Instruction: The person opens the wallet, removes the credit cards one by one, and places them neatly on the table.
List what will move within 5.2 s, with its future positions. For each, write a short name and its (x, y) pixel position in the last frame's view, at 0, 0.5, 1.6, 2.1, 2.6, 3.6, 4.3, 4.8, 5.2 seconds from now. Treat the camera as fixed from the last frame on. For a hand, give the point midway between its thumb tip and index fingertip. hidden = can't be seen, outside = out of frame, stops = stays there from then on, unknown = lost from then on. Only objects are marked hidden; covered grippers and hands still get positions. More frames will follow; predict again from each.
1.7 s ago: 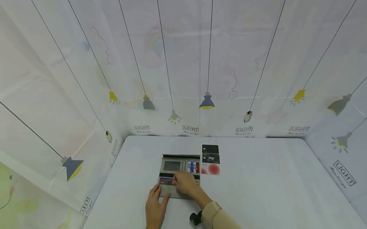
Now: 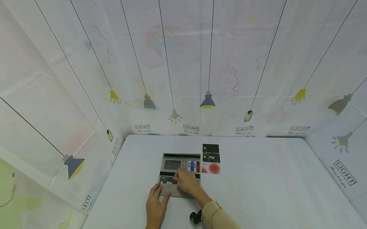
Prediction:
black VIP card: (168, 181) (168, 180) (169, 177) (169, 177) (171, 175) (180, 175) (196, 174) (208, 177) (212, 179)
right hand: (180, 177) (180, 176) (181, 173) (181, 172) (183, 172) (191, 172) (209, 171) (220, 174) (224, 175)

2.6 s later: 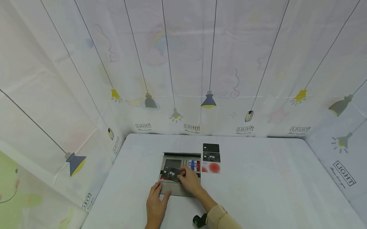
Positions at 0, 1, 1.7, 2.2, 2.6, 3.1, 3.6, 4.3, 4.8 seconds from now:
black VIP card: (171, 174) (180, 174) (197, 173) (209, 176) (213, 178) stops
right hand: (183, 171) (192, 171) (209, 171) (220, 173) (224, 175) stops

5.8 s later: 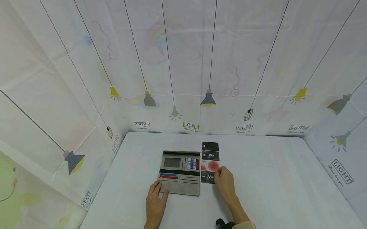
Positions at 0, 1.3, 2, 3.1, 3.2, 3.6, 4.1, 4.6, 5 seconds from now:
right hand: (221, 171) (187, 170) (181, 174) (179, 176) stops

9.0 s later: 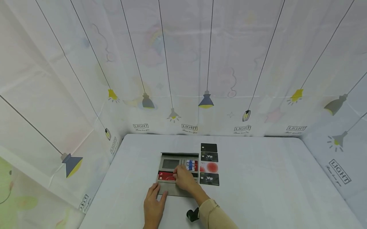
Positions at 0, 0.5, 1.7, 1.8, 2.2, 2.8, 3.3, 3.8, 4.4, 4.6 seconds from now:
red VIP card: (167, 176) (168, 174) (167, 175) (167, 174) (172, 170) (182, 170) (187, 172) (195, 175) (207, 184) (209, 187)
right hand: (179, 173) (180, 169) (180, 169) (181, 168) (185, 166) (195, 165) (202, 168) (209, 171) (221, 180) (224, 183)

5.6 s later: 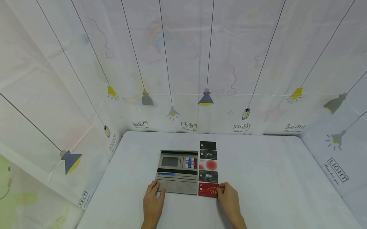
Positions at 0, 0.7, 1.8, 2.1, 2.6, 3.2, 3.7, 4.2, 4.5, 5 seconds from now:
right hand: (223, 186) (223, 186) (218, 180) (210, 174) (198, 170) (187, 170) (181, 171) (178, 172) stops

